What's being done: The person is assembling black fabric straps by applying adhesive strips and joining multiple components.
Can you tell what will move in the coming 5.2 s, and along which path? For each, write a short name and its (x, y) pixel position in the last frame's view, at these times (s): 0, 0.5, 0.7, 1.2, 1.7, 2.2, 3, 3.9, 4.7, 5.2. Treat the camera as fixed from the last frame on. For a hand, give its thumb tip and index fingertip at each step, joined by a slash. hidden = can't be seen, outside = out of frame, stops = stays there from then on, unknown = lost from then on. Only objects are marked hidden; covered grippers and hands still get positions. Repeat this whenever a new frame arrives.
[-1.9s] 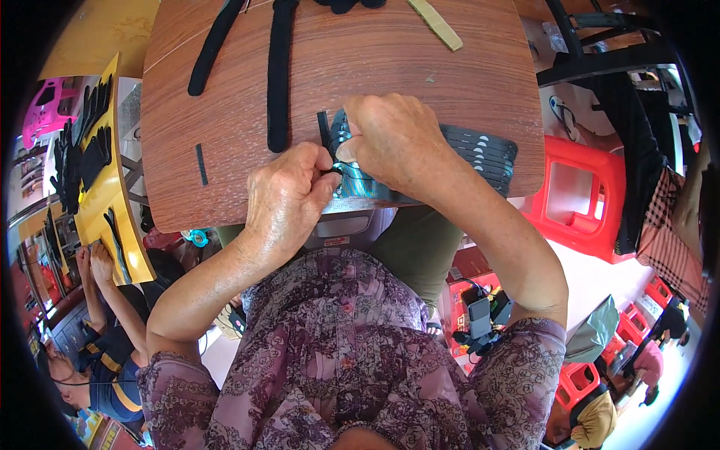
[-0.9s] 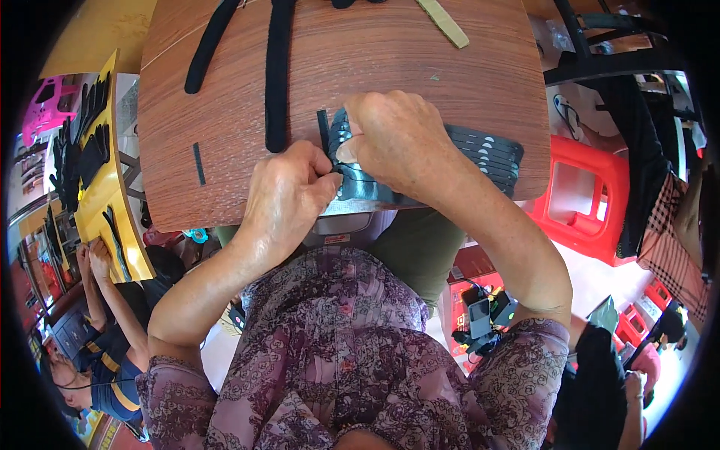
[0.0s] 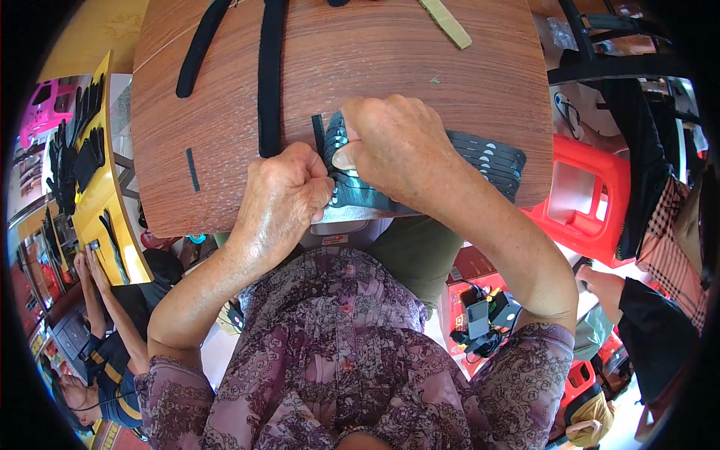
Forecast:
left hand: (322, 184)/(317, 188) (321, 177)/(318, 183) (323, 178)/(319, 181) (325, 175)/(321, 173) (335, 196)/(317, 178) (335, 194)/(316, 183) (333, 191)/(323, 189) (334, 193)/(322, 194) (334, 194)/(322, 195) (330, 189)/(316, 192)

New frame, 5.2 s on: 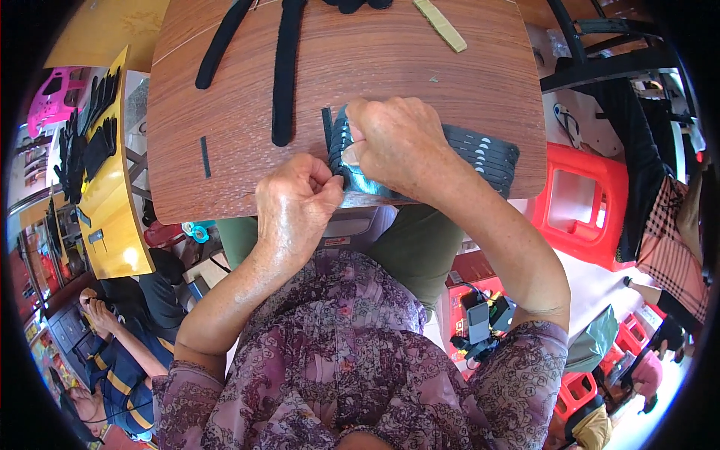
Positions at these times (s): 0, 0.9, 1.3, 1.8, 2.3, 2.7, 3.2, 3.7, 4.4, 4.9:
stack of overlapping black straps: (447, 155) (449, 157) (450, 155) (451, 158) (447, 158) (447, 157) (448, 158) (453, 156) (429, 150) (419, 127)
single black strap with white logo: hidden hidden hidden hidden hidden hidden hidden hidden (436, 190) (435, 156)
left hand: (335, 183)/(321, 185) (344, 186)/(329, 189) (341, 186)/(326, 189) (338, 189)/(326, 191) (343, 187)/(341, 186) (329, 188)/(326, 187) (321, 174)/(322, 161) (328, 164)/(320, 153) (335, 161)/(326, 156) (324, 139)/(327, 152)
right hand: (357, 145)/(368, 133) (360, 147)/(371, 135) (371, 148)/(375, 138) (351, 151)/(375, 141) (342, 155)/(366, 137) (345, 152)/(368, 130) (347, 150)/(376, 133) (359, 143)/(381, 133) (345, 188)/(362, 181) (346, 187)/(366, 179)

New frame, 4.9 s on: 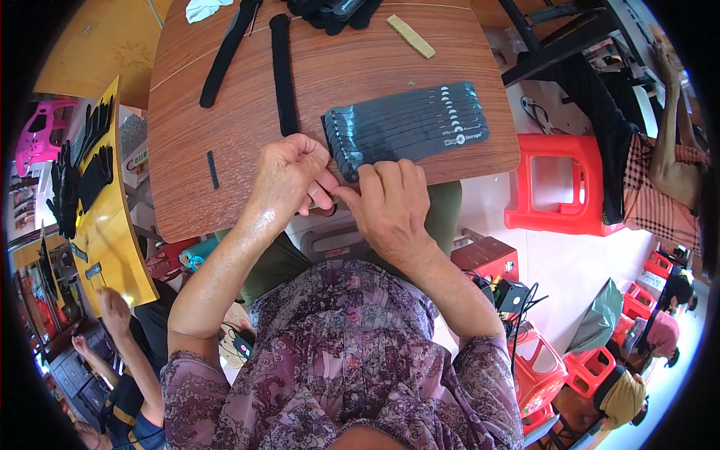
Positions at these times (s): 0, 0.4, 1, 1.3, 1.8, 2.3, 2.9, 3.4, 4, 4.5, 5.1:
stack of overlapping black straps: (405, 126) (404, 122) (403, 115) (399, 108) (401, 98) (395, 91) (378, 40) (427, 119) (432, 120) (431, 119) (425, 116)
single black strap with white logo: (422, 148) (418, 145) (415, 137) (417, 128) (426, 116) (424, 105) (433, 127) (439, 143) stops
left hand: (323, 146)/(326, 158) (330, 145)/(332, 170) (319, 156)/(331, 171) (331, 151)/(337, 164) (322, 109)/(350, 145) (338, 113)/(353, 142) (313, 104)/(352, 143) (372, 142)/(380, 149) (373, 148)/(364, 154) (372, 156)/(379, 151) (365, 163)/(379, 149)
right hand: (347, 187)/(365, 175) (359, 186)/(366, 180) (360, 180)/(366, 177) (368, 155)/(376, 160) (374, 129)/(378, 137) (352, 173)/(371, 130) (382, 72)/(399, 72) (400, 191)/(418, 161) (391, 177)/(395, 164) (390, 172)/(397, 170) (399, 178)/(402, 165)

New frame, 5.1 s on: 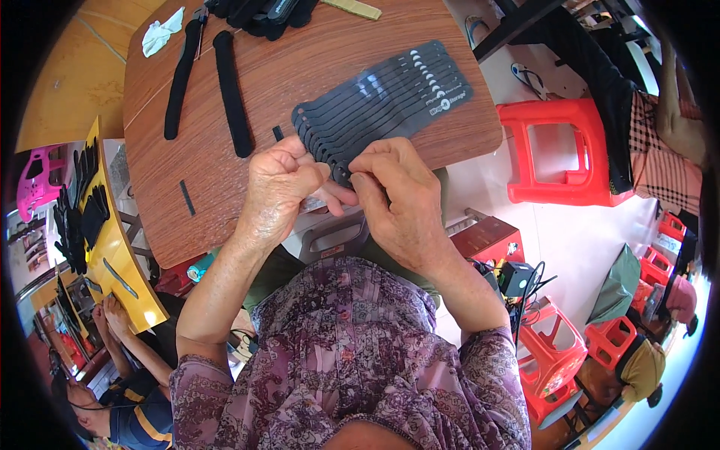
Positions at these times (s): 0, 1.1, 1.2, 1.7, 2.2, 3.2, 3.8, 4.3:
stack of overlapping black straps: (380, 106) (380, 116) (384, 112) (390, 114) (367, 117) (356, 97) (377, 107) (386, 98)
single black strap with white logo: (403, 128) (396, 129) (400, 125) (398, 125) (374, 126) (390, 115) (406, 128) (415, 116)
left hand: (324, 168)/(338, 150) (343, 213)/(330, 144) (344, 210)/(333, 148) (355, 216)/(348, 151) (335, 210)/(329, 162) (343, 178)/(351, 177) (351, 183)/(358, 191) (346, 164)/(346, 162)
right hand: (361, 178)/(359, 165) (374, 226)/(385, 206) (372, 223)/(386, 201) (381, 217)/(387, 199) (359, 209)/(361, 206) (366, 189)/(372, 178) (392, 173)/(398, 173) (415, 152)/(421, 150)

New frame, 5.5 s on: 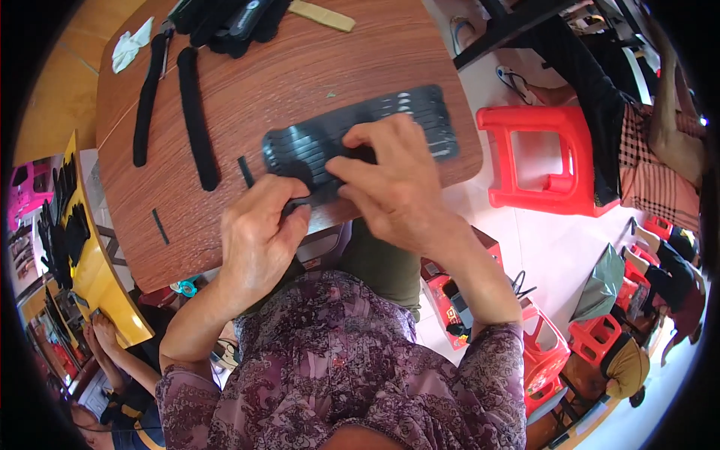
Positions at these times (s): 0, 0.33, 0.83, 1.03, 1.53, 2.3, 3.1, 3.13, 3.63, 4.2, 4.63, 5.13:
stack of overlapping black straps: (351, 137) (355, 134) (355, 140) (357, 153) (358, 149) (342, 149) (339, 144) (338, 144) (335, 140) (339, 155) stops
single black strap with white logo: (328, 191) (314, 229) (345, 214) (465, 164) (642, 162) (387, 212) (407, 180) (407, 180) (538, 309) (400, 249) (358, 206) (351, 196)
left hand: (302, 209)/(301, 198) (309, 186)/(306, 192) (311, 181)/(312, 185) (330, 200)/(317, 191) (332, 207)/(320, 190) (359, 215)/(360, 196) (387, 182)/(401, 131) (388, 183)/(401, 131) (386, 172)/(391, 114) (385, 281)/(395, 260) (294, 234)/(291, 239) (283, 225)/(278, 225)
right hand: (358, 188)/(345, 163) (330, 204)/(332, 164) (341, 210)/(343, 188) (513, 143)/(498, 140) (650, 155)/(640, 149) (403, 206)/(410, 170) (438, 128)/(434, 98) (436, 125)/(433, 97) (553, 305)/(557, 283) (472, 215)/(474, 209) (442, 168)/(438, 172) (439, 161)/(437, 165)

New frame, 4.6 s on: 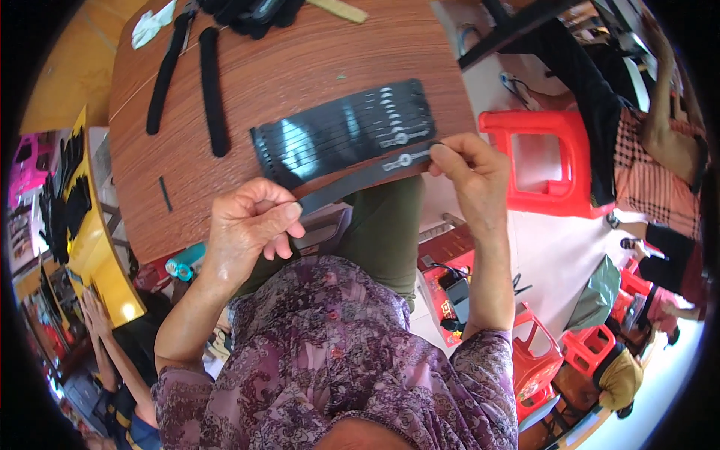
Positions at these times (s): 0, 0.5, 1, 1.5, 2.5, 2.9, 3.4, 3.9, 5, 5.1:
left hand: (296, 203)/(292, 210) (286, 196)/(280, 197) (286, 192)/(282, 197) (283, 192)/(281, 197) (289, 200)/(287, 197) (283, 201)/(283, 200) (278, 198)/(277, 203) (278, 199)/(276, 204) (282, 197)/(275, 201) (280, 196)/(273, 199)

